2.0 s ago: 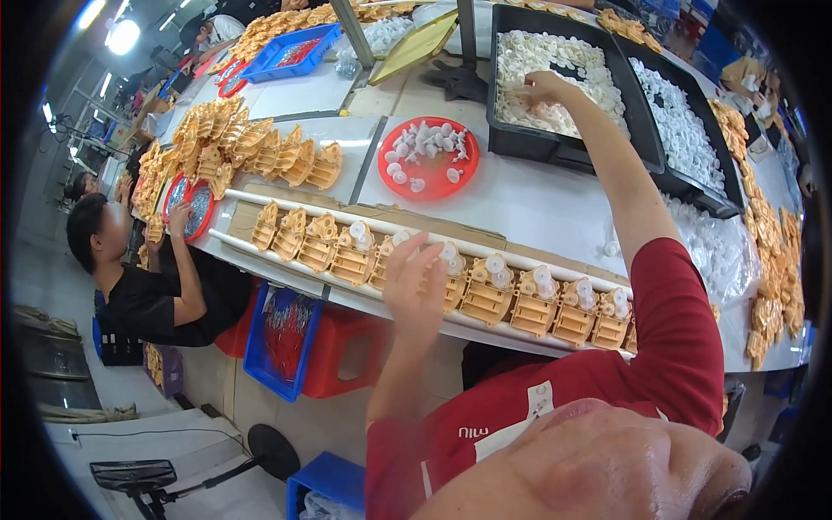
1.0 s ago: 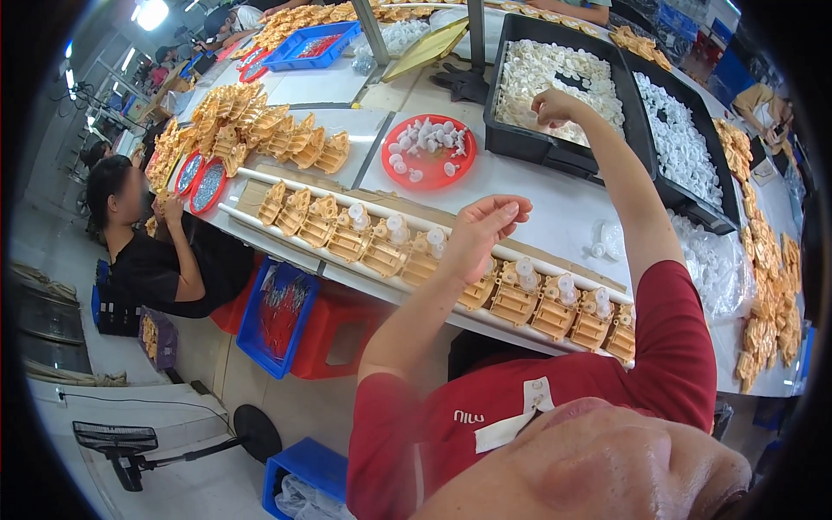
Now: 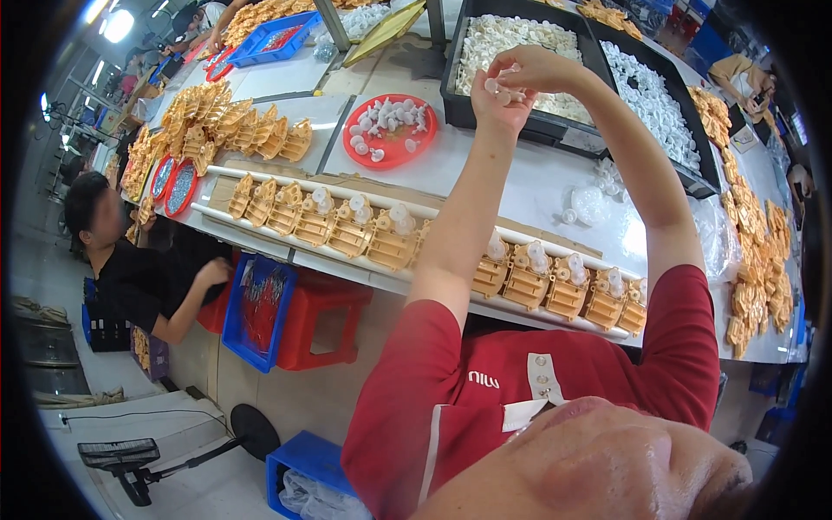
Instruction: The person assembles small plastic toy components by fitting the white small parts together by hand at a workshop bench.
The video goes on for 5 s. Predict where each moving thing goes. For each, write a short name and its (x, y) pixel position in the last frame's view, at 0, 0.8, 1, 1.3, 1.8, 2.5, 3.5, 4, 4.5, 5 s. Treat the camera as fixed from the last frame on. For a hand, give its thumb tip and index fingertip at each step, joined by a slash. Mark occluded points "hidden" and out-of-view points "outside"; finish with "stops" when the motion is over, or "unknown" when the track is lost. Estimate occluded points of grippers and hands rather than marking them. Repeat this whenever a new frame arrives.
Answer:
handful of small white plastic gears: (503, 88) (446, 103) (455, 108) (464, 112) (355, 175) (241, 268) (236, 279) stops
left hand: (475, 71)/(496, 58) (425, 87)/(443, 82) (433, 91)/(451, 86) (442, 96)/(460, 91) (332, 162)/(346, 155) (228, 263)/(233, 254) (222, 274)/(229, 264) stops
right hand: (504, 82)/(490, 76) (454, 93)/(452, 80) (459, 114)/(454, 96) (468, 118)/(472, 106) (357, 182)/(340, 170) (241, 227)/(235, 224) (232, 245)/(226, 243) (231, 246)/(227, 243) (232, 243)/(227, 242) (236, 248)/(233, 239)

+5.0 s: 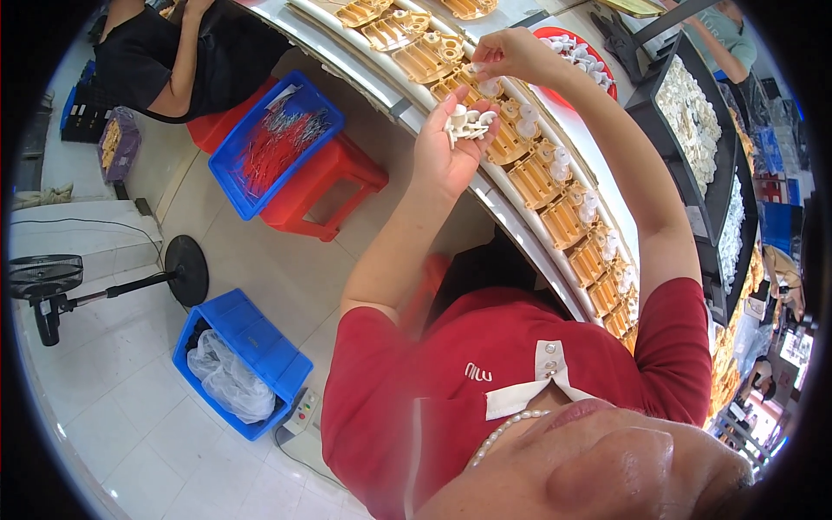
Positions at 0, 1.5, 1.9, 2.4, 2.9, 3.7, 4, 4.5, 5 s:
handful of small white plastic gears: (469, 123) (543, 162) (536, 165) (533, 162) (555, 169) (587, 230) (583, 228) (581, 225) (598, 231)
small white plastic gear: hidden (536, 151) (533, 101) (527, 105) stops
small white plastic gear: hidden hidden hidden hidden (548, 145) (597, 172) (592, 165) (585, 163) hidden
left hand: (449, 96)/(465, 91) (533, 134)/(547, 127) (530, 135)/(545, 131) (526, 134)/(540, 128) (545, 134)/(565, 131) (595, 205)/(604, 198) (588, 204)/(596, 197) (584, 197)/(597, 195) (598, 197)/(615, 197)
right hand: (481, 75)/(476, 56) (575, 172)/(574, 155) (565, 122)/(556, 103) (553, 120)/(548, 102) (575, 166)/(573, 150) (628, 201)/(625, 190) (618, 188)/(622, 181) (610, 185)/(609, 171) (623, 226)/(624, 216)

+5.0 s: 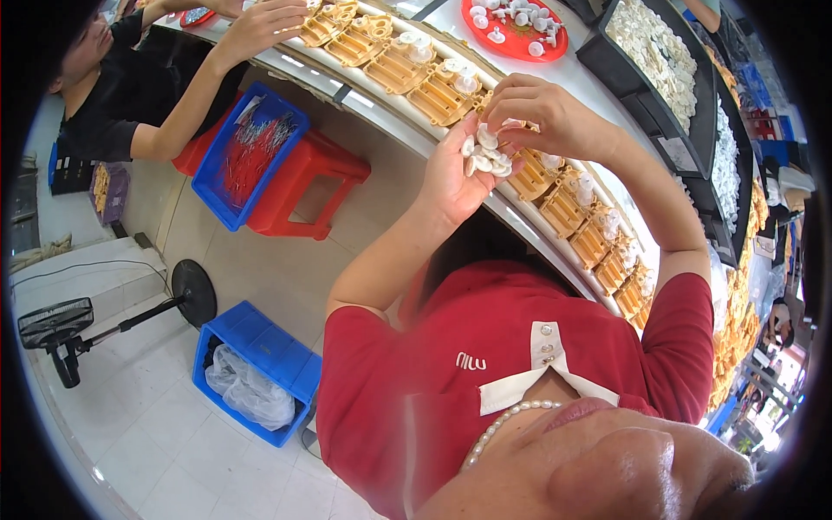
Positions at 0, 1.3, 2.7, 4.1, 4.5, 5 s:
handful of small white plastic gears: (485, 155) (525, 181) (554, 198) (590, 242) (621, 251) (629, 284)
small white plastic gear: (489, 134) (545, 134) hidden (528, 148) stops
small white plastic gear: hidden hidden (524, 173) (571, 181) (567, 183) (562, 187)
small white plastic gear: hidden hidden hidden hidden (622, 234) (649, 250)
left hand: (470, 116)/(498, 112) (523, 145)/(545, 153) (546, 158)/(573, 164) (598, 212)/(612, 219) (624, 215)/(640, 224) (642, 258)/(647, 271)
right hand: (508, 139)/(499, 125) (561, 149)/(549, 134) (577, 198)/(571, 178) (618, 213)/(618, 196) (639, 250)/(643, 243) (662, 264)/(661, 250)

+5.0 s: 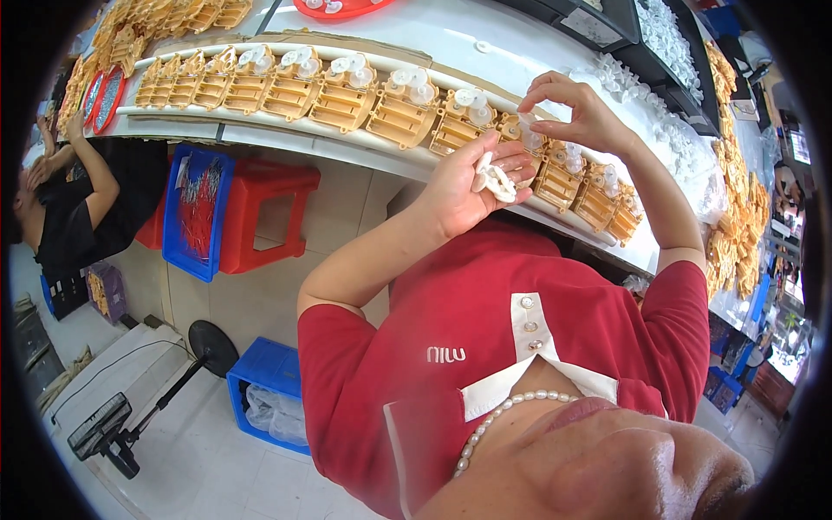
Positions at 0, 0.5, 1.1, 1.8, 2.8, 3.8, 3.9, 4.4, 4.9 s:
handful of small white plastic gears: (493, 178) (503, 184) (513, 197) (502, 198) (618, 231) (538, 245) (533, 252) (535, 269) (558, 278)
small white plastic gear: (526, 120) (532, 127) (539, 133) (527, 136) (611, 177) hidden hidden hidden hidden
small white plastic gear: hidden hidden hidden hidden (628, 226) (571, 184) (563, 191) (578, 230) (616, 233)
left hand: (490, 131)/(522, 148) (501, 139)/(530, 154) (511, 153)/(538, 166) (499, 155)/(528, 167) (622, 197)/(636, 206) (544, 210)/(562, 213) (539, 217)/(559, 221) (541, 237)/(562, 241) (564, 249)/(582, 255)
right hand: (543, 127)/(528, 108) (542, 138)/(532, 119) (546, 135)/(539, 132) (529, 133)/(529, 127) (637, 232)/(636, 223) (576, 185)/(571, 174) (569, 193)/(565, 182) (577, 233)/(578, 229) (621, 237)/(620, 234)

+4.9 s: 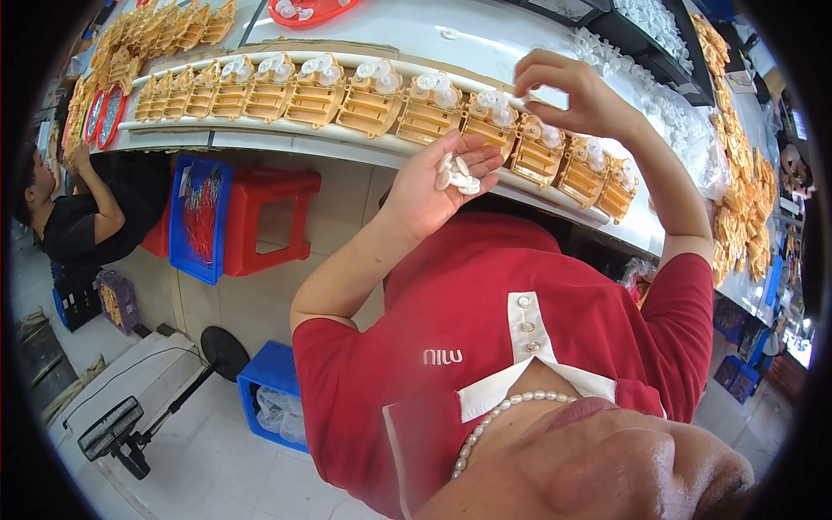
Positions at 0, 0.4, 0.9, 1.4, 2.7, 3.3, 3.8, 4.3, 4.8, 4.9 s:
handful of small white plastic gears: (456, 174) (526, 177) (546, 181) (536, 185) (625, 202) (686, 215) (679, 223) (656, 227) (660, 221) (661, 220)
small white plastic gear: (521, 100) (572, 127) (582, 131) (573, 135) hidden hidden hidden hidden hidden hidden
small white plastic gear: hidden hidden hidden hidden (632, 191) (697, 200) (694, 203) (667, 191) (659, 190) (660, 191)
left hand: (451, 132)/(485, 141) (528, 138)/(550, 149) (551, 141)/(569, 154) (542, 148)/(560, 159) (616, 146)/(642, 168) (697, 197)/(695, 197) (687, 205)/(688, 208) (666, 212)/(666, 217) unknown
right hand: (535, 107)/(525, 98) (579, 138)/(589, 134) (588, 140)/(582, 127) (579, 143)/(568, 128) (638, 195)/(641, 187) (698, 204)/(699, 199) (695, 206)/(697, 200) (671, 195)/(668, 186) (662, 196)/(661, 185) (661, 198)/(660, 185)

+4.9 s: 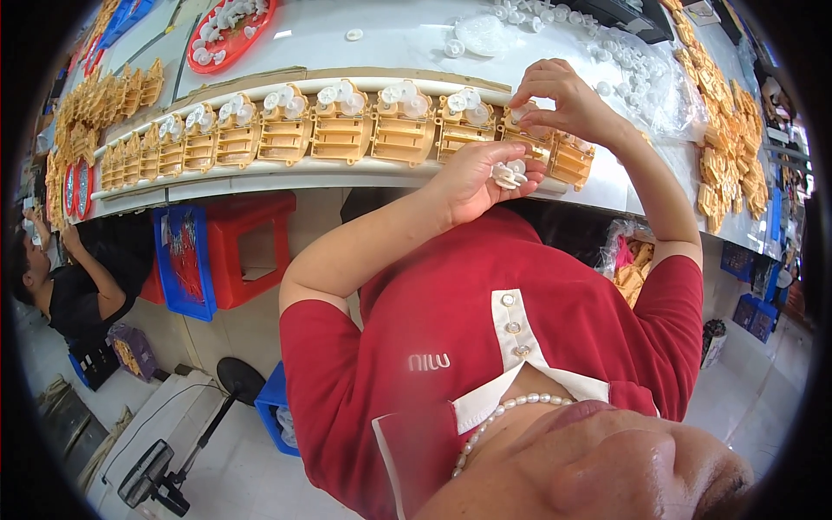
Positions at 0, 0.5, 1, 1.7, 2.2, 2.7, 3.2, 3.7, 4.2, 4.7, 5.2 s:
handful of small white plastic gears: (527, 161) (535, 150) (597, 171) (619, 190) (616, 184) (618, 187) (621, 189) hidden hidden hidden hidden
small white plastic gear: hidden (527, 154) (566, 148) (598, 132) (594, 132) (594, 130) (591, 132) (606, 138) stops
right hand: (529, 123)/(519, 103) (574, 160)/(571, 144) (627, 167)/(628, 157) (646, 149)/(644, 136) (637, 143)/(633, 131) (637, 143)/(631, 130) (633, 149)/(635, 131) (731, 161)/(729, 147) (786, 204)/(783, 194) (794, 244)/(789, 234) (772, 187)/(765, 180)

